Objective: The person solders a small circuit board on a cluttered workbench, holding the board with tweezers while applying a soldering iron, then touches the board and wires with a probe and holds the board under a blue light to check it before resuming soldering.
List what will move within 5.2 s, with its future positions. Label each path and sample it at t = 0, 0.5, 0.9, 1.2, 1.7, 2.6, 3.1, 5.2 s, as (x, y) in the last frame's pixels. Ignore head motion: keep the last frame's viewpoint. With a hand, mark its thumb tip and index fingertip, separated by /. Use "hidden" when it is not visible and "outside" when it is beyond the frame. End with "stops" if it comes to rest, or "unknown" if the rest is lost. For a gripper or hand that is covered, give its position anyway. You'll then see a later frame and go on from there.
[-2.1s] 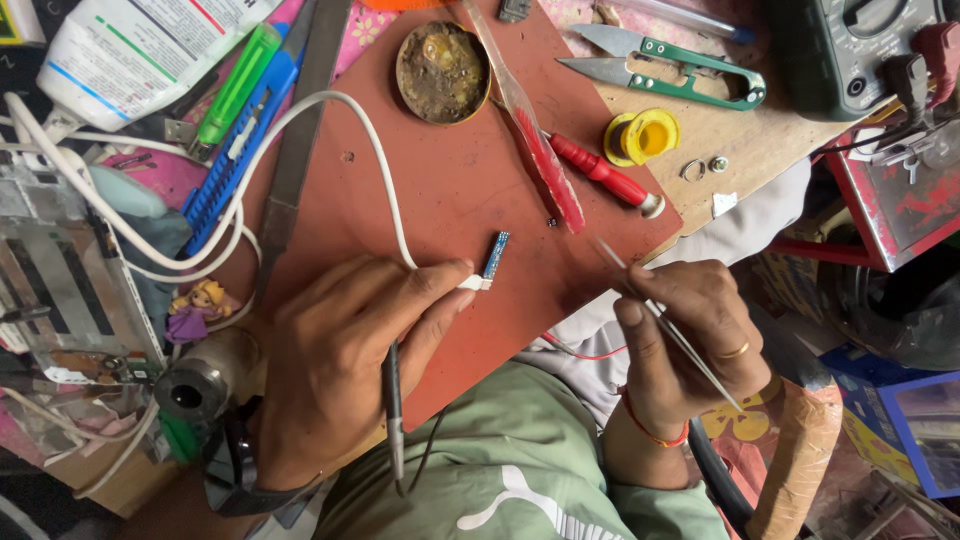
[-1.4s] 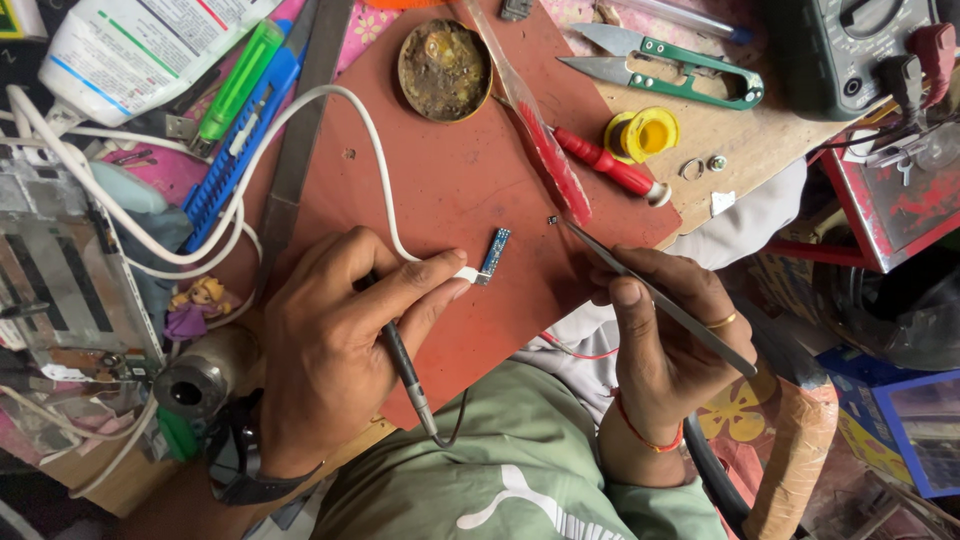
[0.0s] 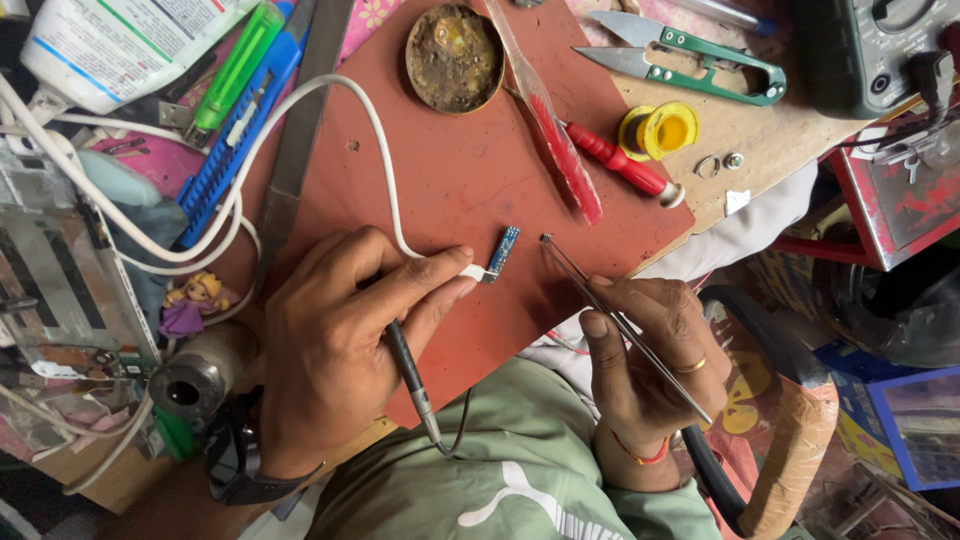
metal tweezers: (630, 333) (632, 323) (634, 321) (630, 316) (622, 317) (635, 339) (535, 418) (463, 358)
black multimeter probe: (406, 368) (418, 381) (400, 399) (351, 338) (376, 283) stops
small blue circuit board: (502, 252) (503, 251) (505, 246) (505, 246) (505, 246) (507, 241) (544, 216) (544, 216)
white USB cable: (333, 78) (333, 78) (344, 64) (344, 64) (344, 64) (347, 50) (322, 72) (322, 72)
tiny black electronic component: (546, 237) (540, 235) (538, 232) (534, 230) (530, 235) (526, 263) (526, 263) (535, 269)
left hand: (465, 289)/(460, 246) (456, 297)/(477, 266) (464, 307)/(461, 281) (360, 275)/(351, 258) (401, 271)/(423, 237) (478, 296)/(510, 263) (507, 374)/(546, 330) (499, 317)/(511, 291)
right hand: (589, 301)/(613, 282) (591, 290)/(614, 273) (590, 292)/(613, 273) (584, 290)/(608, 271) (576, 282)/(592, 270) (586, 318)/(609, 291) (535, 394)/(559, 372) outside

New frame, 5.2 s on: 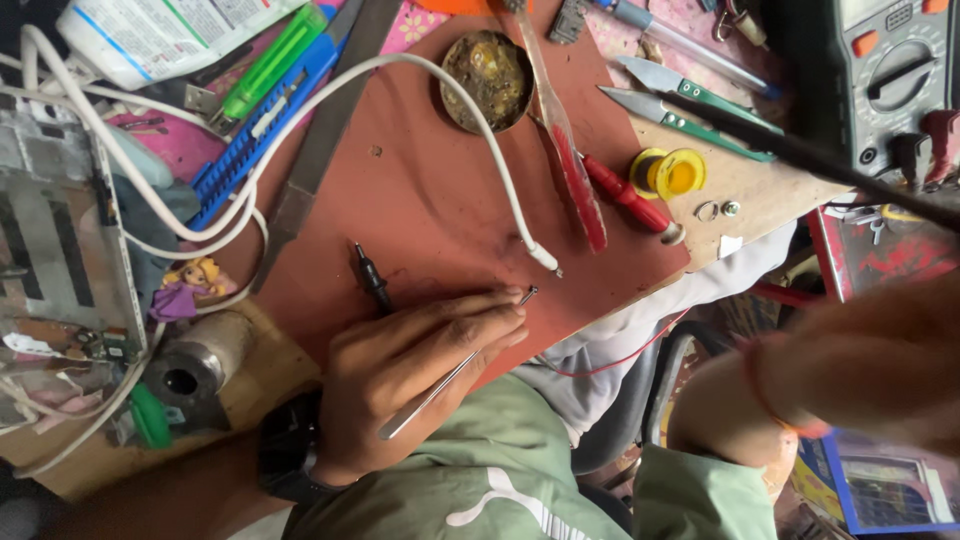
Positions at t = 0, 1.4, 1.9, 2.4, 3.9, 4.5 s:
metal tweezers: (454, 369) (464, 385) stops
orange and yellow soldering iron: (840, 168) (785, 444) (779, 437) (781, 440) (782, 446) (803, 445)
right hand: outside (845, 503)/(869, 461) (794, 451)/(792, 410) (834, 525)/(817, 462) (841, 535)/(821, 455) (825, 410)/(845, 445)

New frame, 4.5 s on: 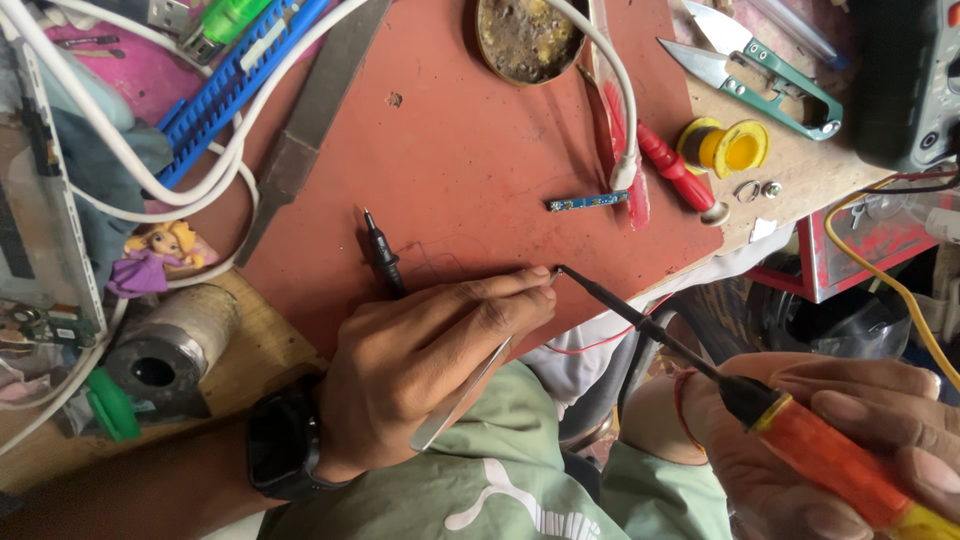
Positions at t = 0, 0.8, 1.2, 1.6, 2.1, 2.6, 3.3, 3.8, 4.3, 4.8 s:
orange and yellow soldering iron: (785, 422) (790, 426) (791, 420) (798, 402) (792, 373) (863, 391) (810, 389) (808, 402) (802, 401) (800, 379)
right hand: (810, 389)/(823, 422) (766, 426)/(809, 433) (729, 394)/(784, 429) (707, 389)/(833, 458) (913, 493)/(927, 381) outside/(919, 380) (922, 498)/outside (877, 466)/outside (895, 516)/(891, 404) (895, 481)/(956, 392)

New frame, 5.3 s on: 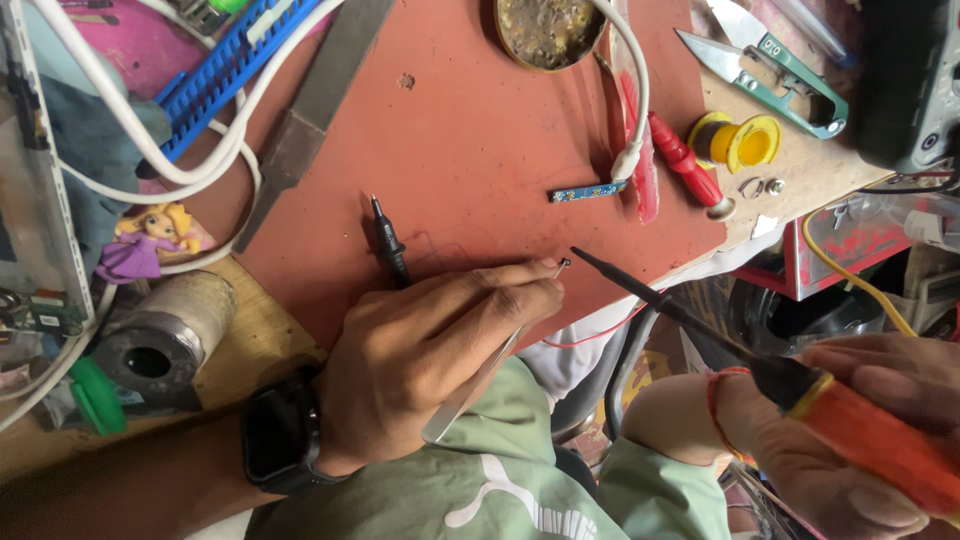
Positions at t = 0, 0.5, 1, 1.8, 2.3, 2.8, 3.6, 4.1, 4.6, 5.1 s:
orange and yellow soldering iron: (822, 402) (795, 405) (791, 426) (763, 214) (757, 212) (866, 419) (790, 423) stops
right hand: (929, 498)/(875, 396) (881, 507)/(845, 416) (851, 508)/(824, 432) (884, 236)/outside (801, 254)/outside outside/(896, 426) (849, 518)/(810, 437) (868, 531)/(815, 443) outside/(821, 447) (869, 523)/(833, 443)

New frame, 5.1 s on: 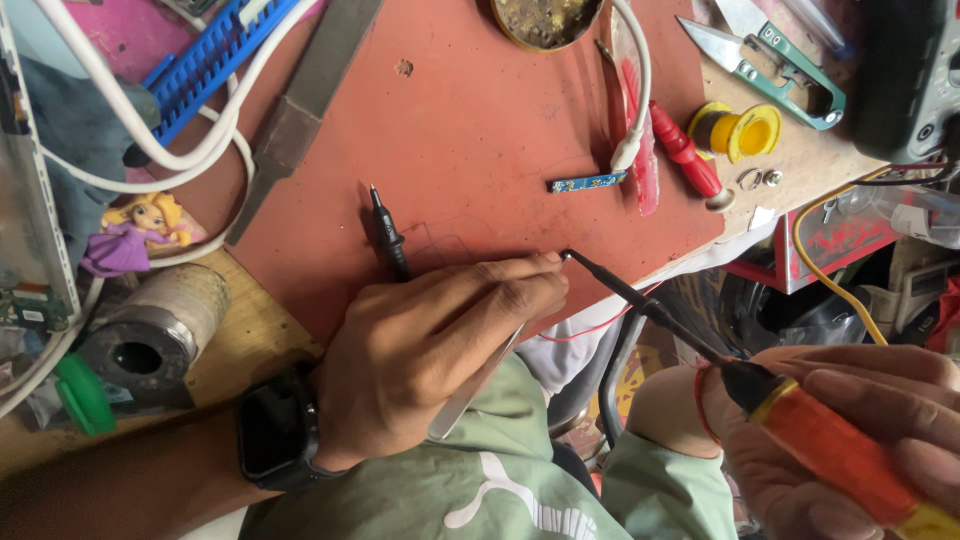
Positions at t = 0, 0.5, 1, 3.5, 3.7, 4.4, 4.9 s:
metal tweezers: (494, 355) (494, 354) (490, 355) (415, 304) (425, 318) (467, 412) (609, 412)
orange and yellow soldering iron: (786, 409) (798, 338) (795, 281) hidden hidden hidden hidden
left hand: (514, 305)/(544, 276) (515, 313)/(546, 278) (511, 311)/(542, 278) (490, 266)/(498, 236) (502, 280)/(511, 254) (501, 358)/(527, 344) (513, 338)/(580, 303)
right hand: (863, 510)/(826, 433) (940, 442)/(914, 341) (934, 354)/(904, 227) outside outside (541, 366)/(571, 354) (568, 382)/(583, 384)

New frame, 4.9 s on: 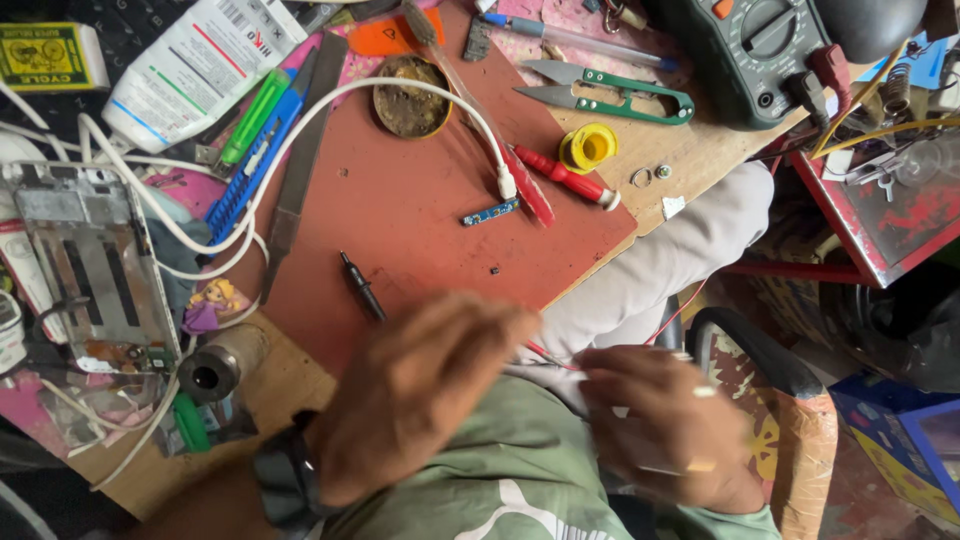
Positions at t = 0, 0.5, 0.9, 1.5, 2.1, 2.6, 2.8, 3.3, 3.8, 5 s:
metal tweezers: (606, 419) (741, 410) (666, 355) (610, 334) (621, 338) (616, 356) (583, 385) (649, 354) (650, 324) (654, 315)
small blue circuit board: (489, 213) (479, 239) (471, 258) (460, 285) (463, 275) stops
white USB cable: (360, 83) (354, 86) (338, 93) (324, 124) (327, 126) (321, 129) (322, 128) (295, 146) (284, 158) (270, 172)
tiny black electronic component: (495, 270) (495, 270) (495, 270) (495, 270) (502, 278) (515, 280) (508, 309) (490, 297) stops
left hand: (489, 356)/(523, 313) (467, 207)/(492, 155) (456, 228)/(455, 203) (398, 319)/(422, 279) (422, 302)/(427, 278) (428, 298)/(430, 279) (425, 300)/(430, 277) stops
right hand: (571, 399)/(572, 393) (740, 405)/(783, 408) (667, 359)/(697, 352) (610, 338)/(626, 323) (625, 336)/(632, 331) (627, 367)/(647, 353) (595, 395)/(619, 400) (640, 350)/(688, 333) (636, 321)/(680, 295) (646, 309)/(694, 275)

